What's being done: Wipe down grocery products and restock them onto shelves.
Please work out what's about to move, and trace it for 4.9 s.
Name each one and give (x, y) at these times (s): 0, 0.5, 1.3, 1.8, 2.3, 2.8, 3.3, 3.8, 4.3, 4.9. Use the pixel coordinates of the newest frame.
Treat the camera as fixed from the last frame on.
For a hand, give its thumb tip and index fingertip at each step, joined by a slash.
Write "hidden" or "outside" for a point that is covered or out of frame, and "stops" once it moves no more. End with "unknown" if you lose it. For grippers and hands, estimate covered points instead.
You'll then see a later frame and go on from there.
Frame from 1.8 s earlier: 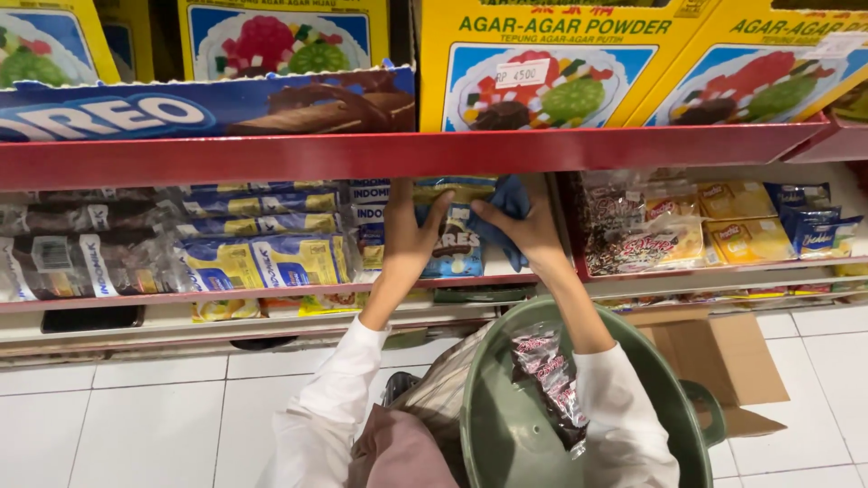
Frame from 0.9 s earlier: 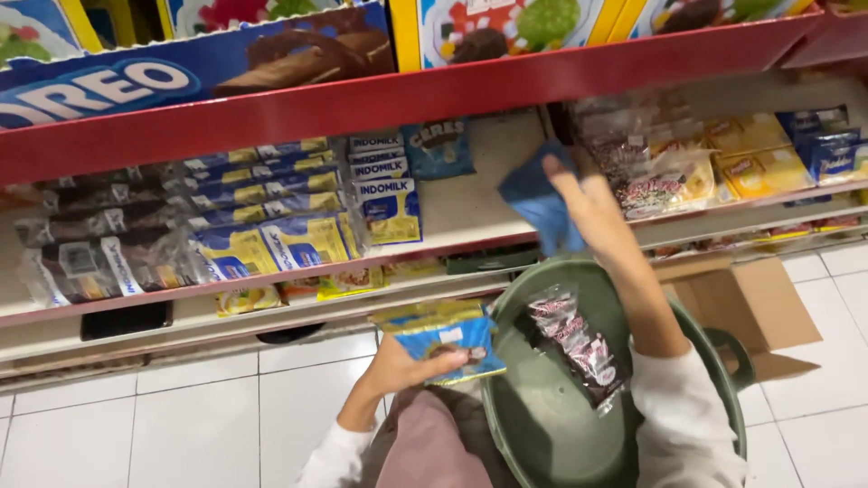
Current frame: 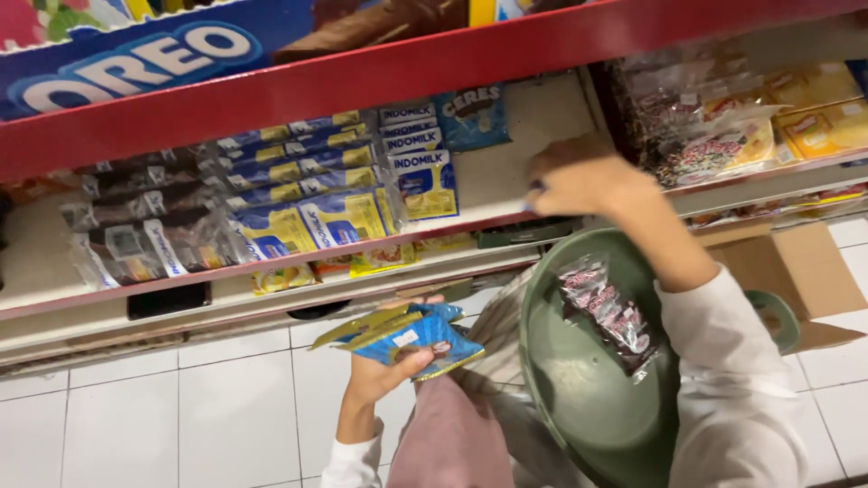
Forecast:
blue cleaning cloth: (534, 194) (461, 170) (549, 200) (520, 118) (549, 210) (550, 141) (575, 210) (467, 227) (480, 170) (495, 221)
bunch of blue Ceres packets: (411, 342) (428, 343) (411, 325) (447, 322) (459, 332) (465, 322) (452, 322) (439, 320) (429, 316) (411, 311)
left hand: (429, 354)/(416, 301) (444, 356)/(438, 303) (426, 339)/(420, 290) (458, 335)/(452, 291) (475, 342)/(471, 295) (479, 336)/(478, 289) (465, 334)/(460, 291) (457, 332)/(450, 287) (448, 327)/(443, 289) (431, 322)/(423, 284)
right hand: (539, 206)/(534, 198) (480, 189)/(465, 176) (550, 195)/(550, 191) (529, 150)/(516, 134) (572, 208)/(567, 200) (557, 167)/(557, 151) (591, 224)/(593, 219) (477, 223)/(481, 220) (488, 175)/(480, 161) (505, 214)/(498, 207)

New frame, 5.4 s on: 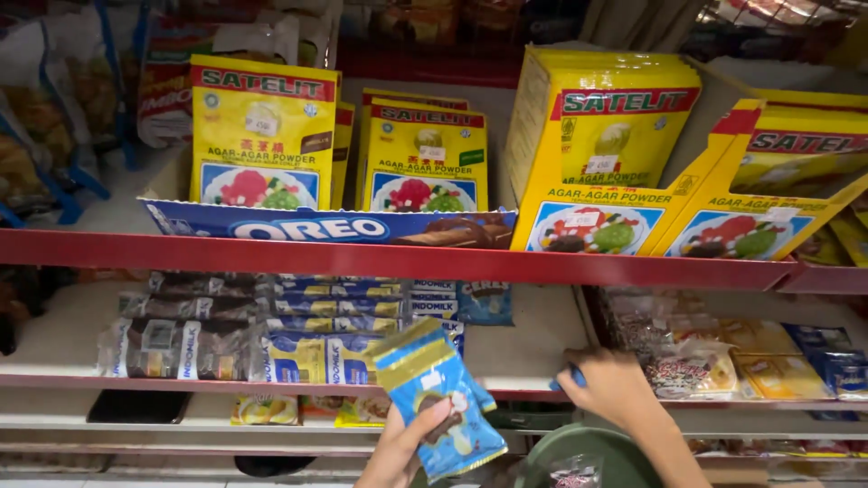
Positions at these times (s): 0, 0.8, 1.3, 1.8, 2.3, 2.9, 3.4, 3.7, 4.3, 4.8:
blue cleaning cloth: (570, 378) (623, 433) outside (547, 404) (519, 381) (514, 376) (538, 341) (539, 363) (538, 355) (533, 349)
bunch of blue Ceres packets: (437, 400) (465, 375) (565, 441) (512, 343) (488, 337) (485, 325) (485, 320) (490, 322) (488, 309) (484, 308)
dark Safari chocolate sprinkles packet: hidden hidden hidden hidden hidden hidden (545, 293) (544, 297) (538, 276) (539, 275)
left hand: (439, 408)/(437, 375) (470, 379)/(468, 359) (574, 449)/(569, 409) (505, 368)/(490, 339) (479, 351)/(455, 326) (484, 352)/(461, 314) (510, 344)/(494, 304) (513, 345)/(498, 305) (511, 337)/(498, 297) (508, 336)/(495, 297)
right hand: (566, 371)/(571, 370) (624, 389)/(623, 414) outside/(574, 439) (530, 365)/(534, 346) (500, 353)/(512, 338) (506, 346)/(516, 330) (530, 307)/(531, 278) (537, 333)/(527, 291) (534, 326)/(531, 279) (537, 322)/(534, 279)

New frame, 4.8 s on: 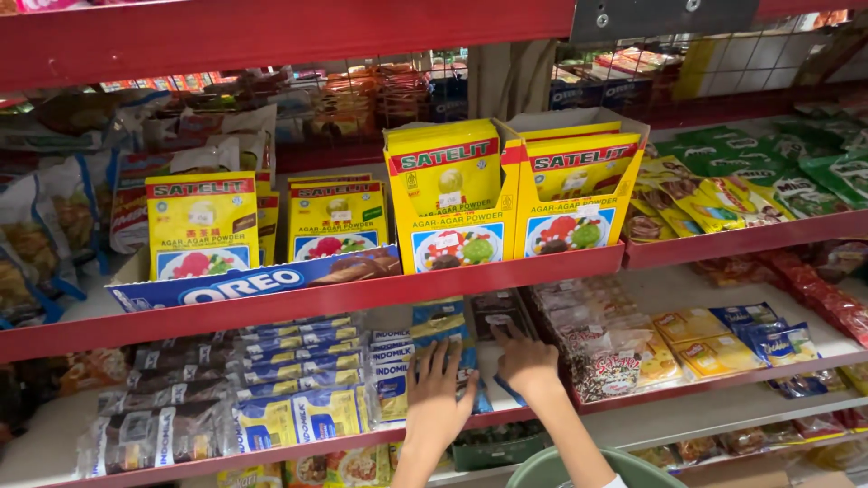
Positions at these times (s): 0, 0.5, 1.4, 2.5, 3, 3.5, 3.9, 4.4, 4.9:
blue cleaning cloth: (509, 389) (511, 388) outside outside outside outside outside outside outside
bunch of blue Ceres packets: (445, 352) (441, 347) (455, 385) stops
dark Safari chocolate sprinkles packet: (499, 319) (503, 325) (504, 346) stops
left hand: (474, 375)/(455, 342) (472, 375)/(455, 342) (500, 420)/(498, 389) outside outside outside outside outside/(616, 487) (611, 482)/(640, 485)
right hand: (506, 362)/(495, 323) (512, 360)/(502, 334) (723, 477)/(705, 455) outside outside outside outside outside outside

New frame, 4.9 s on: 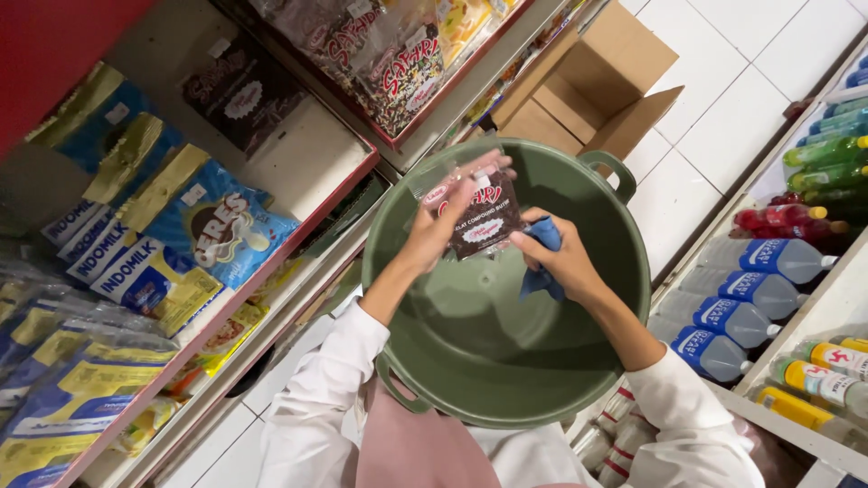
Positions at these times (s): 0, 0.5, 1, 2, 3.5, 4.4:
blue cleaning cloth: (542, 255) (577, 193) (478, 205) (483, 190) (486, 234) (523, 206)
dark Safari chocolate sprinkles packet: (480, 207) (433, 215) (517, 200) (496, 221) (484, 215) (461, 223)
left hand: (465, 178)/(493, 154) (410, 154)/(469, 130) (431, 151)/(494, 141) (431, 153)/(474, 154) (420, 153)/(474, 143) (412, 157)/(463, 142)
right hand: (515, 236)/(517, 232) (561, 187)/(580, 153) (461, 240)/(449, 198) (475, 221)/(481, 161) (490, 256)/(469, 221) (513, 229)/(519, 207)

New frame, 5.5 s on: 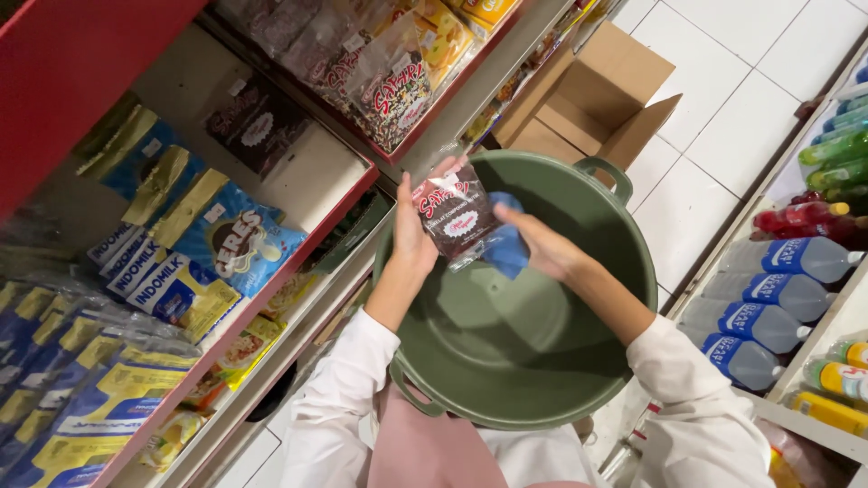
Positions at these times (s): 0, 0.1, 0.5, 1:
blue cleaning cloth: (506, 241) (504, 240) (490, 227) (516, 204)
left hand: (406, 171)/(453, 157) (404, 171)/(452, 163) (456, 184)/(467, 177) (428, 167)/(474, 149)
right hand: (503, 209)/(486, 212) (489, 230)/(477, 227) (487, 249)/(494, 215) (506, 221)/(504, 192)

